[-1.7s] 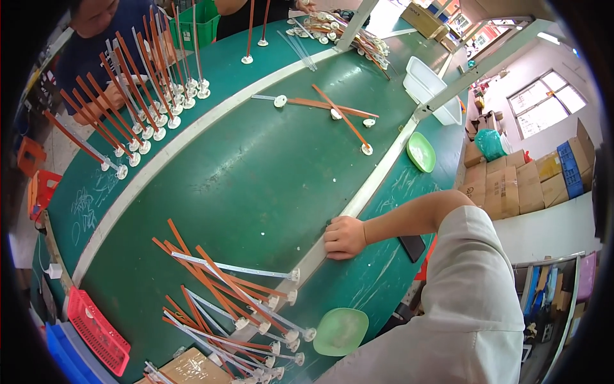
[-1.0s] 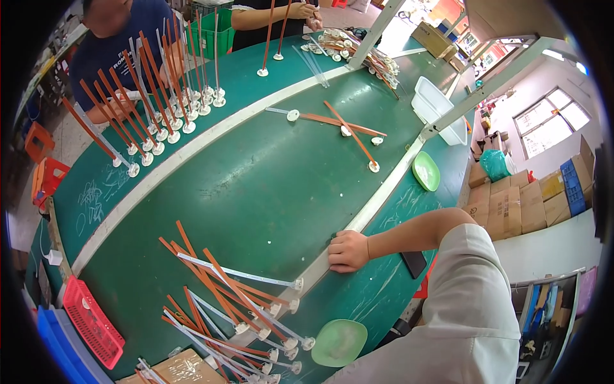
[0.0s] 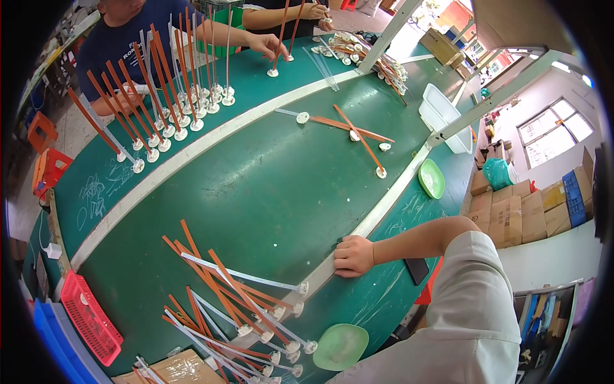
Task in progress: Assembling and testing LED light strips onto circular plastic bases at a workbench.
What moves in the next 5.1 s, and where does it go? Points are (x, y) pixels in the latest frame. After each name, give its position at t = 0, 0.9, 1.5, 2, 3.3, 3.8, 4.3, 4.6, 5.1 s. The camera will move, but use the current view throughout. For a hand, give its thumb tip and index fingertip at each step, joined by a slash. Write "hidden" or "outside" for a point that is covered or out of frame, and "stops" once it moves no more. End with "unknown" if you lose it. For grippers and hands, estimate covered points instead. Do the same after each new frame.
bunch of LED strips on round bases: (207, 70) (207, 70) (207, 70) (210, 73) (255, 109) (301, 244) (254, 224) stops
small bunch of LED strips on round bases: hidden hidden hidden hidden hidden hidden hidden (182, 95) (149, 103)
right hand: (337, 272)/(346, 265) (288, 168)/(289, 162) (199, 50)/(248, 24) (197, 42)/(243, 16) (242, 26)/(240, 41) (253, 197)/(260, 192) (210, 191)/(223, 165) (191, 84)/(207, 58) (117, 136)/(131, 85)

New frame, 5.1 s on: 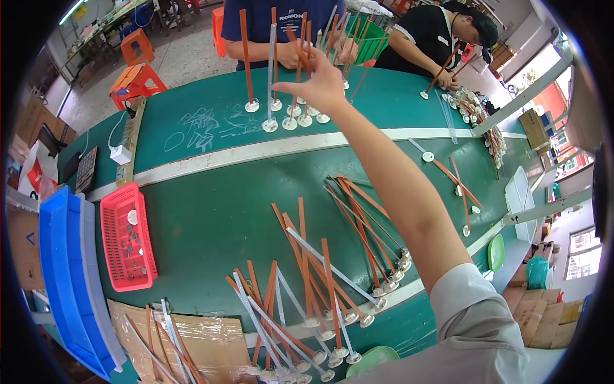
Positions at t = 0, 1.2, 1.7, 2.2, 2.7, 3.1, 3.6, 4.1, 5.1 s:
small bunch of LED strips on round bases: (321, 77) (431, 209) (401, 220) (404, 246) (402, 239) stops
bunch of orange and white LED strips on bases: (272, 75) (272, 75) (272, 75) (272, 75) (272, 75) (272, 75) (280, 75) (273, 84) (209, 129)
left hand: outside outside outside outside (192, 184)/(176, 153) (261, 55)/(229, 38) (298, 70)/(282, 52) (300, 84)/(295, 75) (285, 107)/(274, 121)
right hand: (274, 88)/(304, 50) (403, 167)/(405, 171) (381, 189)/(395, 187) (373, 209)/(392, 208) (363, 78)/(377, 65) (345, 61)/(360, 49) (323, 63)/(330, 57) (298, 80)/(288, 70) (314, 118)/(300, 99)

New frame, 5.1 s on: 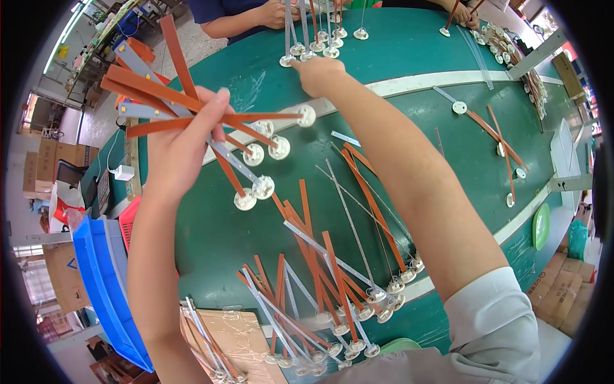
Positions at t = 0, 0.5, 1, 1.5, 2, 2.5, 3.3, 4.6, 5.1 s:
bunch of orange and white LED strips on bases: (201, 120) (203, 139) (208, 138) (418, 102) (523, 179) (528, 196) (527, 161) (496, 68) (505, 142)
white LED strip on round base: (288, 36) (288, 36) (288, 36) (288, 36) (288, 36) (284, 42) (225, 105) hidden hidden
left hand: (226, 93)/(223, 113) (207, 123)/(209, 141) (211, 137)/(213, 153) (388, 96)/(362, 61) (292, 57)/(265, 34) (285, 65)/(266, 54) (298, 82)/(278, 70) (444, 210)/(351, 59) (401, 252)/(452, 299)
right hand: (311, 79)/(291, 61) (305, 82)/(291, 64) (264, 161)/(231, 106) (391, 107)/(376, 96) (515, 163)/(510, 164) (529, 182)/(523, 183) (500, 164)/(498, 157) unknown

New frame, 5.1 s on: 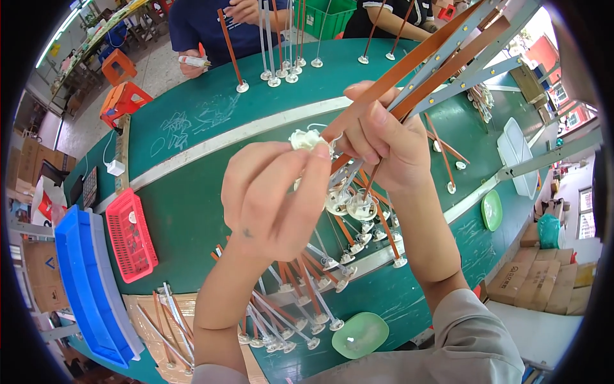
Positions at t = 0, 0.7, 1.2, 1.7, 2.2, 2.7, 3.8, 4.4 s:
bunch of orange and white LED strips on bases: (398, 115) (415, 136) (412, 146) (384, 203) (357, 199) stops
white LED strip on round base: (350, 115) (404, 99) (399, 118) hidden hidden hidden hidden hidden
left hand: (310, 152)/(324, 147) (372, 133)/(368, 113) (388, 168)/(392, 123) (294, 200)/(289, 194) (307, 192)/(301, 185) (261, 206)/(257, 201) (305, 373)/(304, 364) (309, 374)/(306, 365)
right hand: (373, 95)/(337, 77) (426, 82)/(416, 91) (426, 96)/(417, 108) (371, 216)/(380, 214) (351, 207)/(359, 179) (372, 181)/(381, 154) (376, 126)/(384, 121) (361, 113)/(367, 109)

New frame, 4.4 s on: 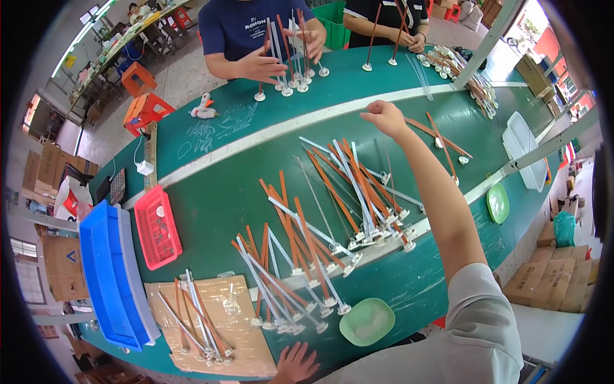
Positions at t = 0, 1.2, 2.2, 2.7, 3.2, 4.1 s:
bundle of LED strips on round bases: (291, 60) (291, 60) (247, 232) (249, 252) (225, 265) (413, 206)
right hand: (362, 115)/(369, 111) (297, 73)/(308, 60) (259, 201)/(242, 209) (234, 244)/(233, 246) (209, 266)/(213, 266) (406, 209)/(408, 207)

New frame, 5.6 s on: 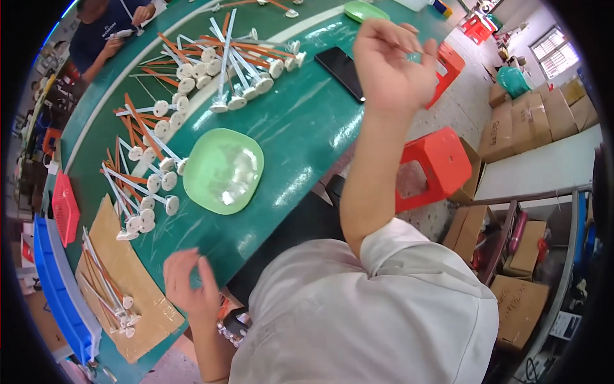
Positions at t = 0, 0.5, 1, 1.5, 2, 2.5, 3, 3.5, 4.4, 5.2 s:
white LED strip on round base: hidden hidden hidden hidden hidden (133, 209) (127, 207) (172, 203) (177, 198) (162, 166)
left hand: (201, 260)/(197, 258) (369, 159)/(338, 171) (192, 253)/(196, 264) (208, 287)/(213, 297) (210, 277)/(212, 288) (138, 230)/(129, 225) (147, 238)/(141, 224) (181, 255)/(155, 219) (184, 231)/(176, 193) (167, 193)/(169, 167)
right hand: (434, 40)/(420, 40) (393, 55)/(381, 64) (362, 100)/(361, 115) (347, 123)/(350, 135) (358, 107)/(364, 120) (355, 104)/(360, 116) (193, 229)/(191, 225) (203, 224)/(192, 218) (191, 176)/(181, 164) (147, 166)/(144, 160)

